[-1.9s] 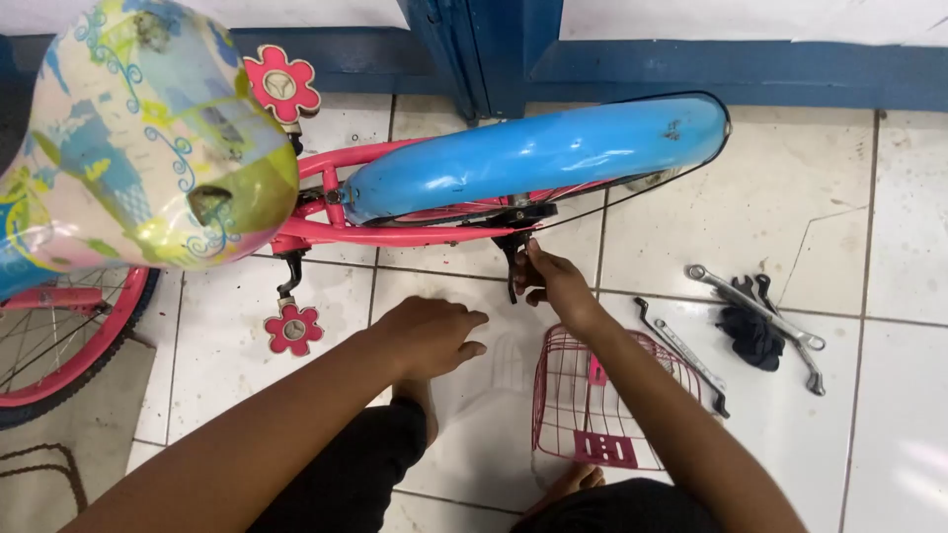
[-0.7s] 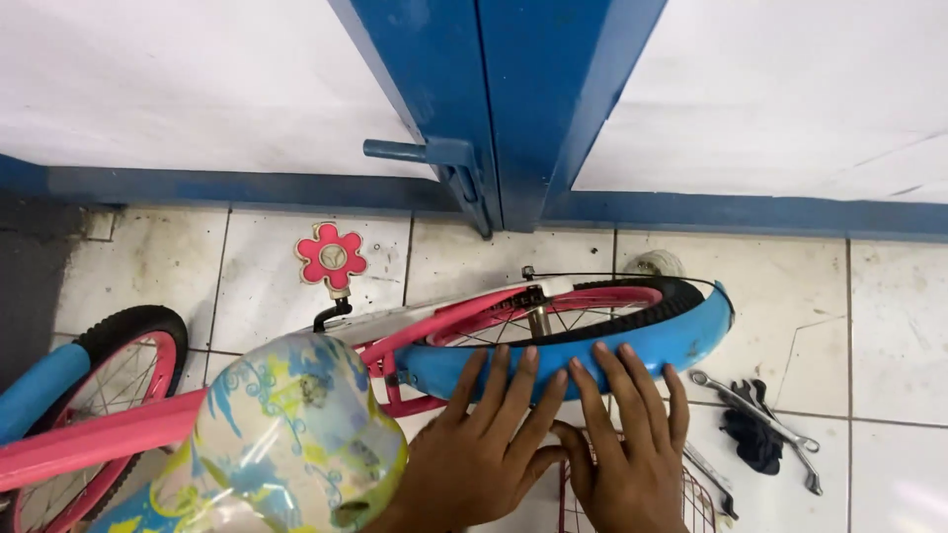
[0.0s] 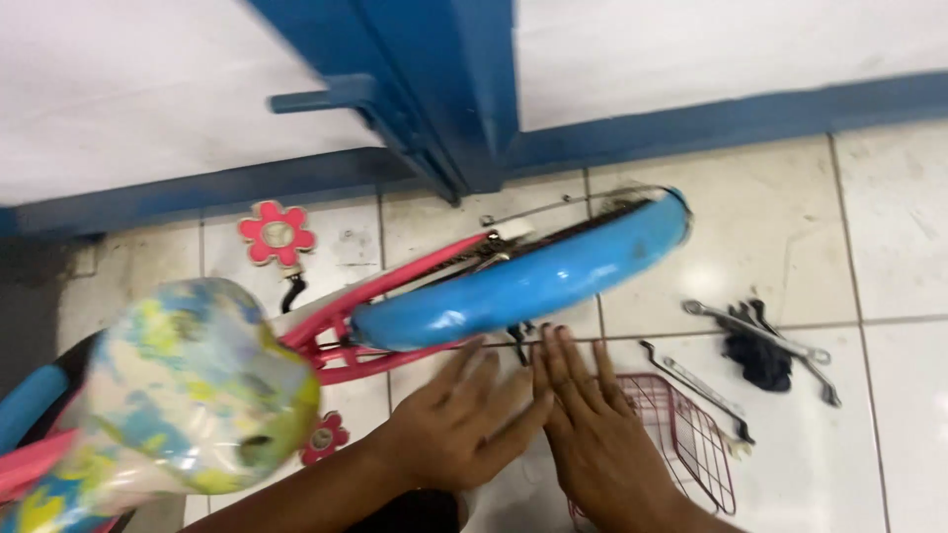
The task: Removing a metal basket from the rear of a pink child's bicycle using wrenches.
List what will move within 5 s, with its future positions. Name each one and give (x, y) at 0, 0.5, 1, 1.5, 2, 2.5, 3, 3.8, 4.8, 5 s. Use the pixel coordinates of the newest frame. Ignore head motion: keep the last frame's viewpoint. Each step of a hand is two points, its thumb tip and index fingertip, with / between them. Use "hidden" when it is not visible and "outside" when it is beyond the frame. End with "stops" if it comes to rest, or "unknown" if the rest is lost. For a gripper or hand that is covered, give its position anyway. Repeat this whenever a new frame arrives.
long silver ring wrench: (757, 332) (757, 332) (757, 332) (757, 332) (704, 335) (624, 367) (619, 355) (610, 341) (604, 352) (615, 347)
left hand: (526, 414)/(547, 393) (581, 467)/(576, 440) (563, 435)/(574, 409) (554, 435)/(571, 404) (564, 428)/(555, 402) (501, 359)/(510, 330) (500, 340)/(503, 312) stops
right hand: (544, 420)/(538, 354) (630, 469)/(634, 424) (694, 452)/(687, 440) (688, 355)/(696, 325) (654, 337)/(654, 331) (556, 363)/(554, 350) (554, 350)/(555, 339) (551, 345)/(563, 343) (544, 353)/(557, 353) (550, 346)/(568, 349)

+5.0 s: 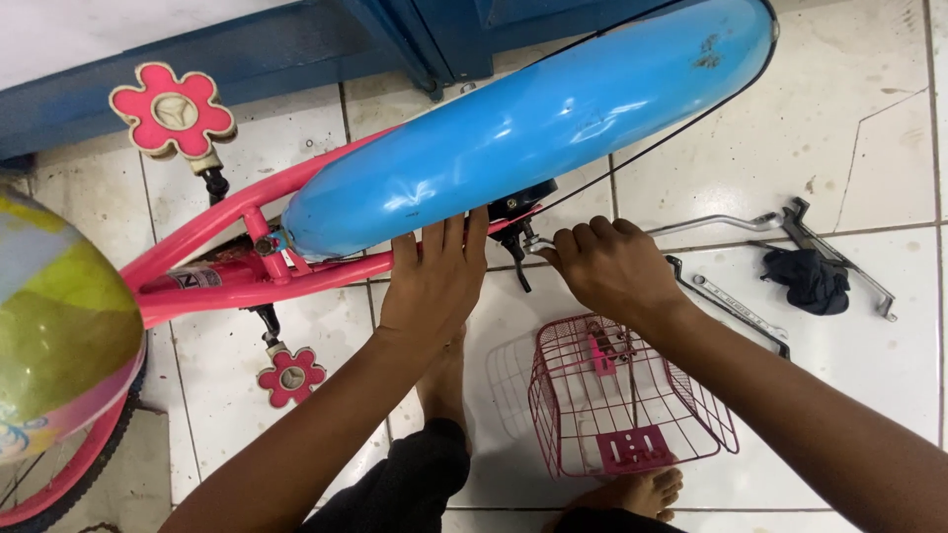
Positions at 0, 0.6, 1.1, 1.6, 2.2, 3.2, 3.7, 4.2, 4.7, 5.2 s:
pink child's bicycle with blue fenders: (308, 225) (308, 225) (306, 217) (308, 223) (308, 223) (311, 229) (129, 123) (164, 105) (185, 55) (190, 63)
long silver ring wrench: (649, 231) (624, 239) (597, 276) (601, 249) (655, 243) (611, 280) (722, 280) outside outside (540, 44)
left hand: (462, 227)/(473, 191) (467, 234)/(475, 192) (484, 227)/(451, 235) (494, 223)/(455, 240) (489, 226)/(453, 240) (476, 247)/(456, 246) (427, 267)/(408, 212) (416, 81)/(397, 99) (423, 109)/(407, 83) (419, 117)/(396, 84)
right hand: (552, 246)/(576, 248) (544, 253)/(567, 258) (550, 266)/(564, 291) (545, 264)/(559, 275) (568, 255)/(577, 266) (542, 289)/(555, 273) (513, 297)/(508, 235) outside (486, 53)/(500, 82) (483, 90)/(485, 113)

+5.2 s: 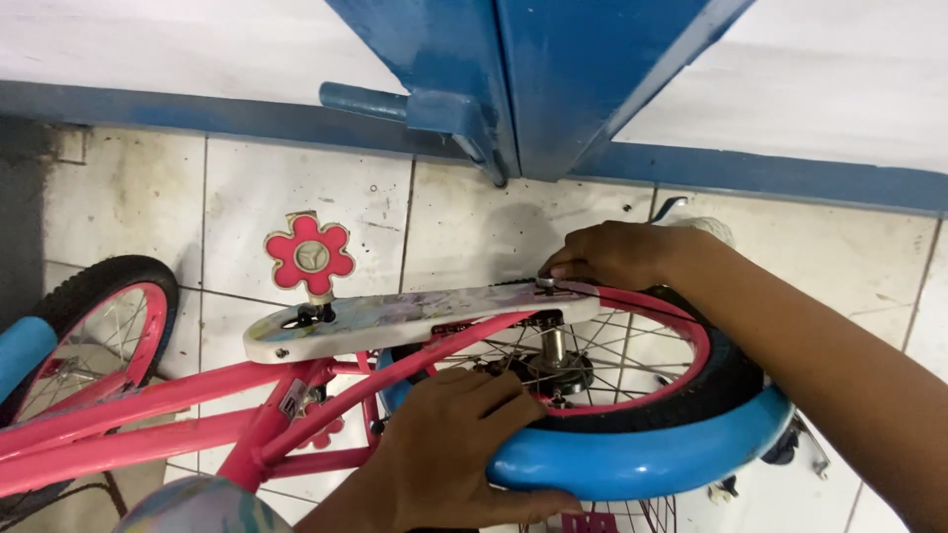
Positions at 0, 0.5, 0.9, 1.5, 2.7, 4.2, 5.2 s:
pink child's bicycle with blue fenders: (388, 382) (391, 378) (391, 378) (396, 382) (401, 386) (414, 442) (413, 395)
long silver ring wrench: (622, 244) (664, 267) (607, 260) (625, 246) (604, 247) (608, 272) (616, 250)
left hand: (571, 502)/(540, 414) (580, 504)/(544, 413) (578, 510)/(545, 411) (583, 515)/(550, 416) (581, 499)/(551, 418) outside/(562, 449) (586, 518)/(560, 430)
right hand: (564, 273)/(557, 276) (541, 273)/(584, 286) (553, 285)/(554, 265) (558, 278)/(566, 267) (566, 284)/(552, 282) (555, 302)/(578, 288) (578, 285)/(575, 284)

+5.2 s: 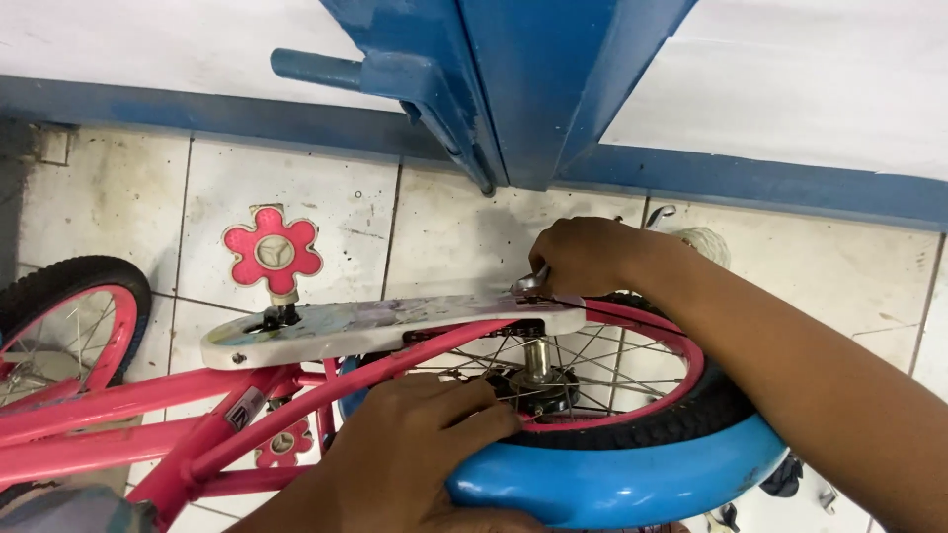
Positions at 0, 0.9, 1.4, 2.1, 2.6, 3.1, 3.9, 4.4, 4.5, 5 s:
long silver ring wrench: (595, 249) (595, 257) (605, 262) (594, 247) (581, 261) (584, 260) (599, 266) (602, 258) (597, 260) (629, 253)
left hand: (536, 531)/(516, 431) (498, 494)/(515, 431) (523, 509)/(518, 430) (513, 501)/(515, 432) (531, 518)/(515, 425) (533, 515)/(518, 422) (501, 455)/(516, 425) (502, 445)/(519, 426) (507, 456)/(523, 426) outside/(522, 438)
right hand: (553, 284)/(552, 285) (540, 297)/(545, 289) (518, 295)/(542, 282) (520, 289)/(554, 285) (548, 290)/(531, 288) (544, 288)/(533, 282) (532, 297)/(544, 284) (563, 293)/(541, 290) (572, 289)/(544, 287) (573, 280)/(555, 270)

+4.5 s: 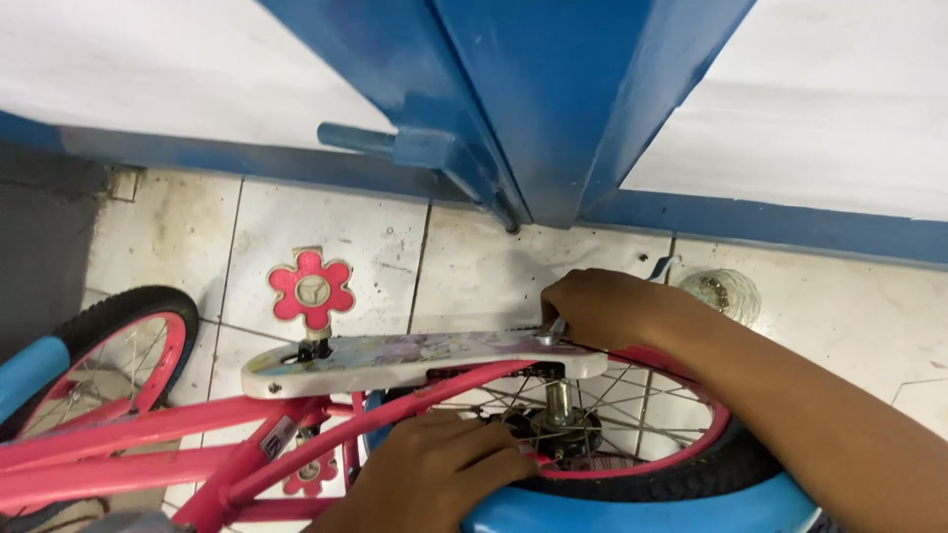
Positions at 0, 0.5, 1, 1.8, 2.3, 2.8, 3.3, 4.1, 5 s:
pink child's bicycle with blue fenders: (373, 417) (375, 418) (388, 449) stops
pink wire basket: hidden outside outside outside outside outside outside (832, 450) (890, 424)
long silver ring wrench: (607, 301) (636, 296) outside (678, 492) (642, 492) (692, 498) outside outside outside
left hand: (514, 496)/(531, 466) outside/(527, 479) outside/(524, 471) outside/(491, 492) (464, 521)/(477, 488) (498, 508)/(510, 486) (642, 506)/(640, 480) (808, 489)/(745, 402) (800, 489)/(781, 400)
right hand: (583, 329)/(557, 325) (581, 322)/(565, 311) outside (579, 492)/(587, 460) (571, 476)/(581, 453) (609, 518)/(616, 491) (765, 519)/(765, 496) (915, 501)/(893, 501) outside

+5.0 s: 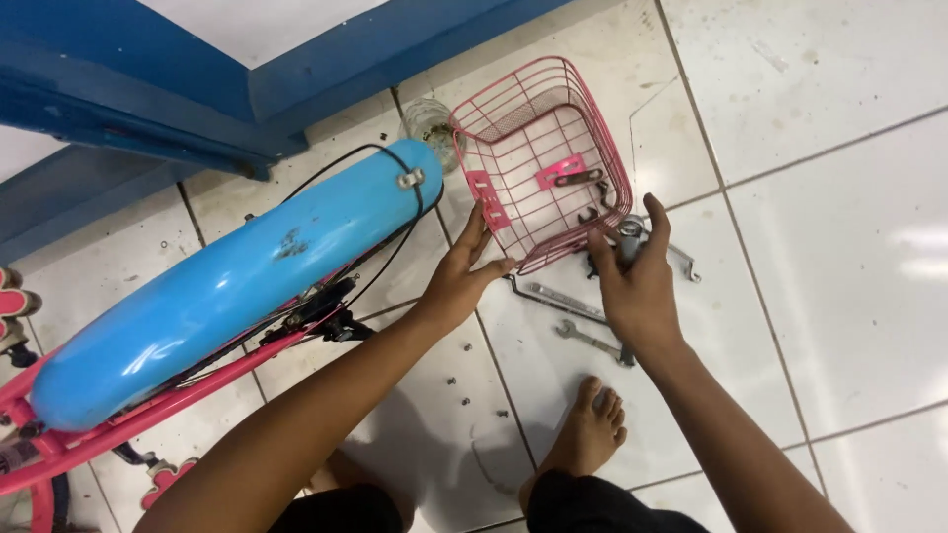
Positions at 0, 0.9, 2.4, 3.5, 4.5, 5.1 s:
pink child's bicycle with blue fenders: (67, 397) (67, 397) (67, 397) (67, 397) (112, 398) (102, 403)
pink wire basket: (539, 166) (516, 208) stops
long silver ring wrench: (634, 274) (542, 378) (582, 338) (423, 354) (364, 340) (378, 332)
small bolts and nuts: (468, 388) (443, 372) hidden (473, 311) stops
left hand: (513, 263)/(479, 202) (438, 368)/(440, 362) (536, 299)/(537, 298) (285, 422)/(285, 399) (256, 358)/(256, 352) (258, 357)/(255, 372)
right hand: (589, 236)/(646, 203) (498, 395)/(488, 387) (542, 304)/(554, 292) (362, 357)/(371, 344) (347, 346)/(364, 358) (343, 350)/(363, 355)

